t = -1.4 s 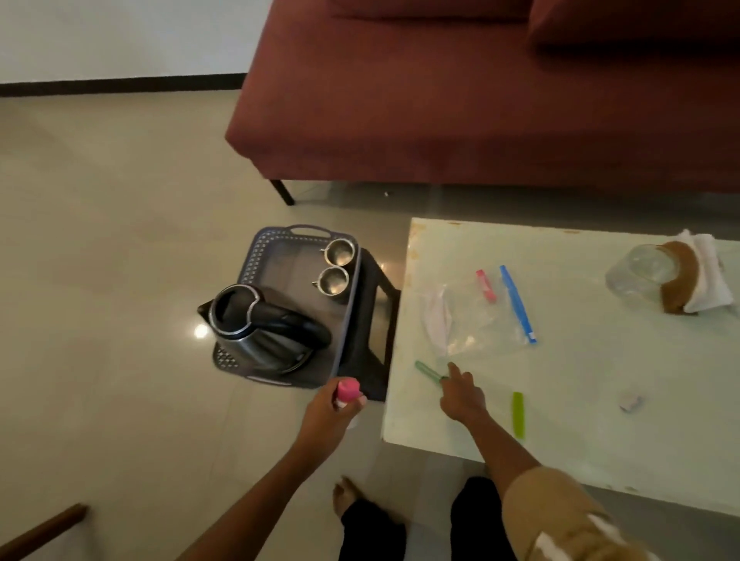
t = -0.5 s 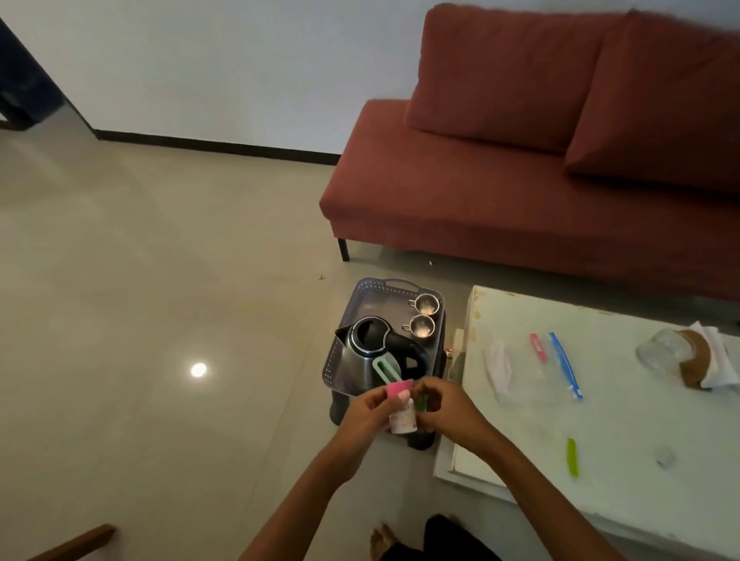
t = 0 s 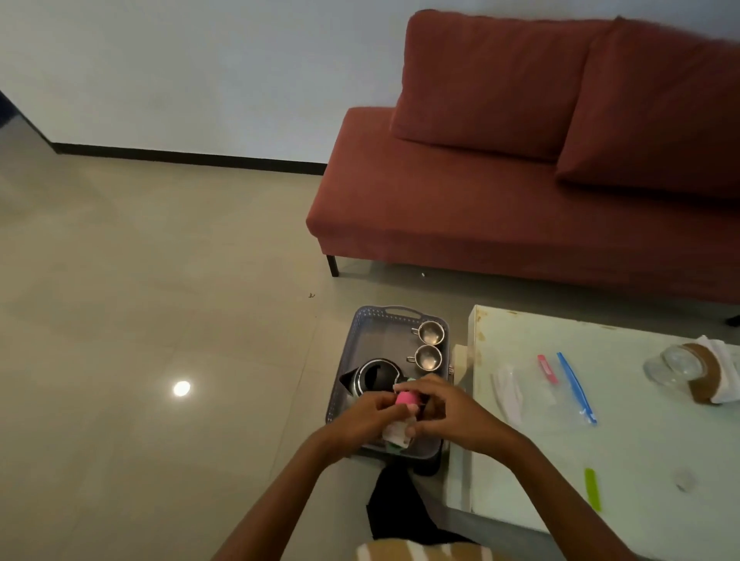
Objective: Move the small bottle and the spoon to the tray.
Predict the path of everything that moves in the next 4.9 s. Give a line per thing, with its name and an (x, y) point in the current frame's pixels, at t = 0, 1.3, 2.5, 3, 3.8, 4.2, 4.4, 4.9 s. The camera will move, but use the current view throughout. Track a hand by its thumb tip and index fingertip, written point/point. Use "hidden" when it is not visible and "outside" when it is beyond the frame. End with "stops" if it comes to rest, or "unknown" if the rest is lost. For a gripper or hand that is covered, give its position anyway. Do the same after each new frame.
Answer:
small white bottle with pink cap: (402, 416) (427, 383) hidden hidden (432, 385) stops
mint green measuring spoon: (394, 445) (364, 347) (401, 361) (410, 376) (415, 363) hidden hidden hidden
left hand: (414, 405)/(421, 413) (361, 347)/(366, 340) (351, 338)/(361, 324) (344, 341)/(355, 330) (382, 356)/(391, 346) (412, 426)/(421, 412) (440, 488)/(448, 471) (577, 526)/(589, 516)
right hand: (404, 431)/(390, 388) (431, 374)/(430, 376) (413, 362)/(408, 364) (416, 367)/(412, 374) (419, 342)/(413, 338) (443, 416)/(432, 414) (493, 485)/(481, 486) outside

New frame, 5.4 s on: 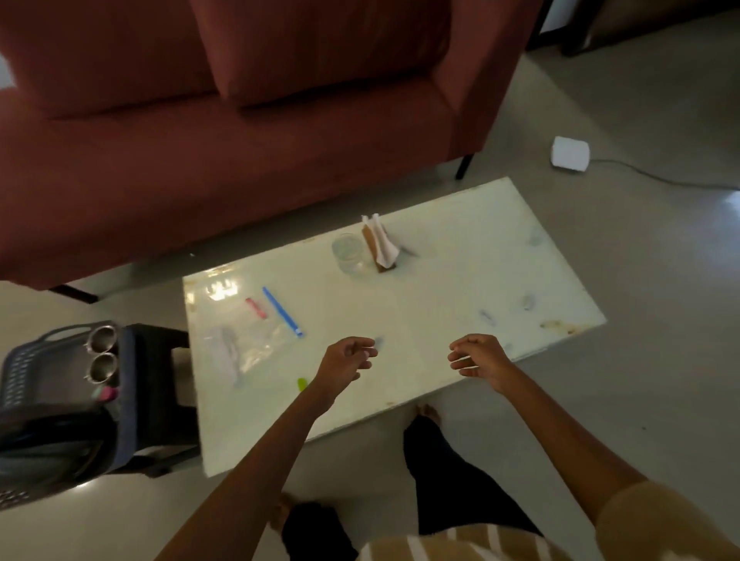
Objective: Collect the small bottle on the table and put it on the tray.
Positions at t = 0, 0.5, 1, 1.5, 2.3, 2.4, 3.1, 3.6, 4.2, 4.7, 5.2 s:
white battery: (528, 302) (528, 302) (526, 297) (440, 287) (378, 283) (374, 284) (403, 307) (417, 312) (421, 320) (412, 322) (368, 353)
white battery: (407, 251) (407, 251) (407, 251) (407, 251) hidden hidden (410, 305) (423, 313) (425, 321) (417, 323) (373, 352)
white battery: (487, 317) (487, 317) (487, 317) (487, 317) (487, 317) (487, 317) (487, 317) (487, 317) (479, 320) (424, 318) (378, 348)
left hand: (364, 353)/(375, 344) (435, 307)/(445, 301) (443, 304)/(455, 297) (444, 282)/(446, 285) (381, 275)/(384, 276) (377, 277)/(380, 277) (407, 299)/(412, 301) (426, 299)/(429, 308) (429, 310)/(436, 311) (424, 311)/(430, 311) (381, 340)/(385, 338)
right hand: (456, 349)/(450, 350) (526, 313)/(522, 311) (528, 305)/(526, 294) (439, 292)/(434, 282) (412, 258)/(401, 244) (413, 257)/(403, 247) (409, 300)/(408, 295) (426, 311)/(418, 297) (485, 323)/(482, 321) (424, 321)/(421, 317) (412, 331)/(405, 329)

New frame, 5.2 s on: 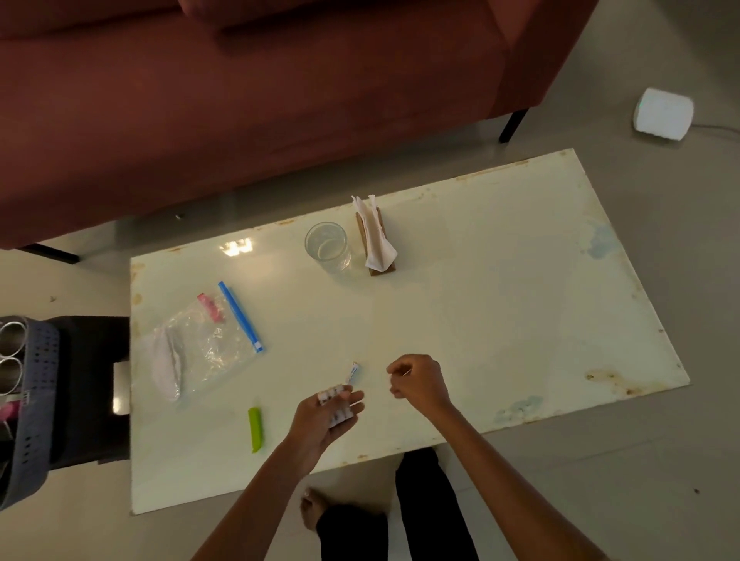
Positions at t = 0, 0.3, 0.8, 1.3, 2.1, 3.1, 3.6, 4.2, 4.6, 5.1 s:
white battery: (327, 409) (271, 437) (199, 480) outside outside outside outside outside outside outside
white battery: (336, 406) (274, 435) (182, 487) outside outside hidden outside outside outside outside
white battery: (345, 403) (289, 426) (218, 464) outside outside outside outside outside outside outside
white battery: (353, 374) (347, 377) (259, 413) outside outside outside outside outside outside outside
left hand: (349, 392)/(356, 389) (290, 416)/(302, 409) (218, 453)/(236, 440) outside/(126, 533) outside outside outside outside outside outside
right hand: (398, 377)/(390, 371) (347, 385)/(348, 369) (257, 433)/(247, 398) outside outside outside outside outside outside outside

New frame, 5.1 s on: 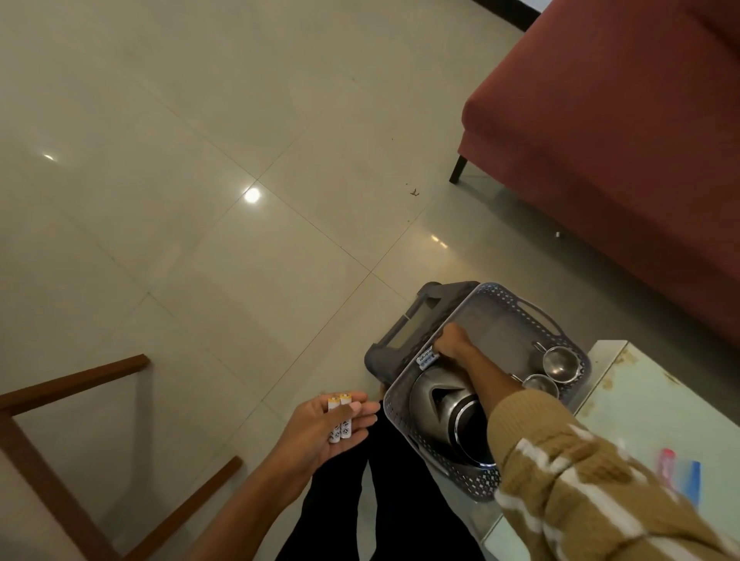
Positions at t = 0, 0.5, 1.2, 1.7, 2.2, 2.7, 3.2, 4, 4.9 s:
white battery: (334, 420) (333, 426) (339, 415) (354, 420) (369, 398) (383, 378) (422, 355) (436, 354) (430, 360)
white battery: (346, 416) (345, 422) (351, 413) (364, 413) (370, 390) (386, 365) (423, 342) (432, 349) (427, 351)
white battery: (429, 361) (413, 376) (406, 396) stops
white battery: (424, 356) (408, 372) (399, 394) stops
left hand: (359, 402)/(369, 398) (358, 408)/(368, 404) (366, 411)/(373, 396) (393, 428)/(402, 426) (400, 408)/(395, 393) (379, 381)/(381, 371) (390, 360)/(387, 349) (358, 381)/(371, 380) (355, 393)/(369, 389)
right hand: (437, 346)/(439, 347) (425, 365)/(418, 360) (414, 369)/(420, 375) (370, 410)/(357, 398) (390, 405)/(389, 392) (407, 380)/(406, 365) (442, 360)/(445, 343) (448, 342)/(446, 342) (448, 348)/(447, 351)

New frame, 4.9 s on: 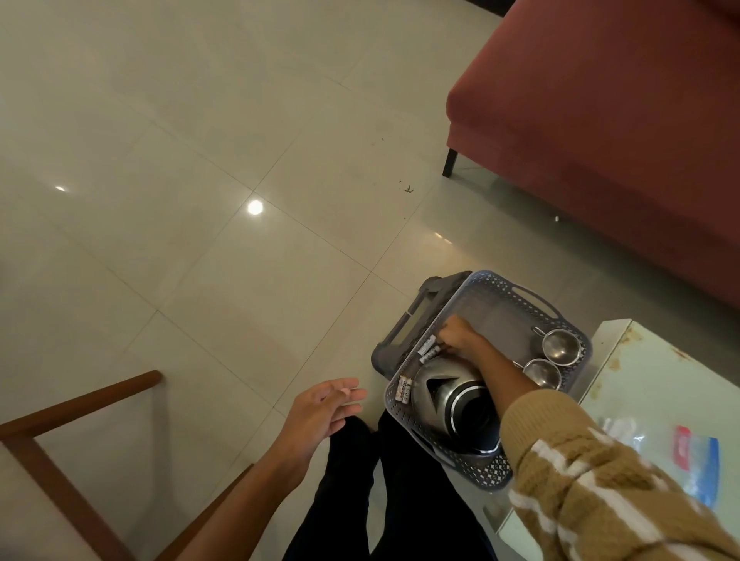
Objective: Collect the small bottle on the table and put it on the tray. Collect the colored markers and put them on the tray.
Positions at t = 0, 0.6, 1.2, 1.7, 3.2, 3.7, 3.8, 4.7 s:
white battery: (430, 354) (416, 366) (414, 369) (414, 369) hidden hidden hidden hidden
white battery: (427, 345) (411, 361) (408, 365) (408, 365) hidden hidden hidden hidden
clear zip bag with blue seal: (661, 457) (661, 457) (661, 457) (661, 457) (661, 457) (661, 457) (652, 470) (619, 480)
left hand: (346, 388)/(361, 384) (346, 391)/(361, 386) (361, 386)/(374, 380) (409, 420)/(423, 414) outside outside outside outside/(615, 526)
right hand: (445, 339)/(444, 342) (429, 358)/(423, 354) (433, 342)/(429, 349) (443, 406)/(431, 415) outside outside/(728, 550) (717, 542)/(725, 538) outside

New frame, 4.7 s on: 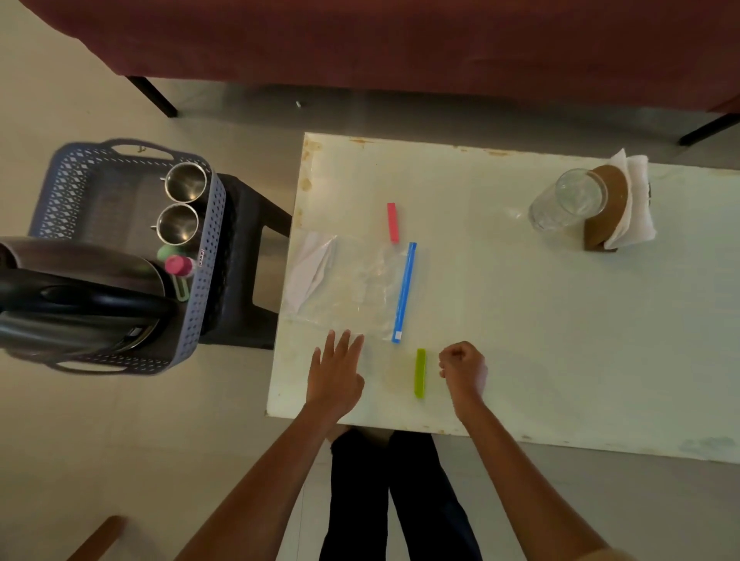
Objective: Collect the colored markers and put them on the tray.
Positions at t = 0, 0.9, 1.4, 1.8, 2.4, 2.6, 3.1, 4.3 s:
clear zip bag with blue seal: (350, 287) (344, 331) (352, 348) stops
lime green clip: (420, 372) (438, 349) (390, 333) (337, 315) (333, 298) (320, 344) (242, 547) outside
pink clip: (393, 222) (393, 222) (393, 222) (392, 220) (369, 247) (375, 284) (279, 444) outside
left hand: (358, 367)/(357, 330) (363, 401)/(355, 358) (401, 317)/(407, 325) (346, 298)/(348, 298) (338, 282)/(341, 274) (322, 333)/(332, 304) outside/(301, 553) outside
right hand: (445, 356)/(443, 356) (437, 353)/(441, 358) (396, 332)/(390, 335) (383, 251)/(385, 234) (376, 270)/(376, 268) (406, 308)/(390, 295) unknown

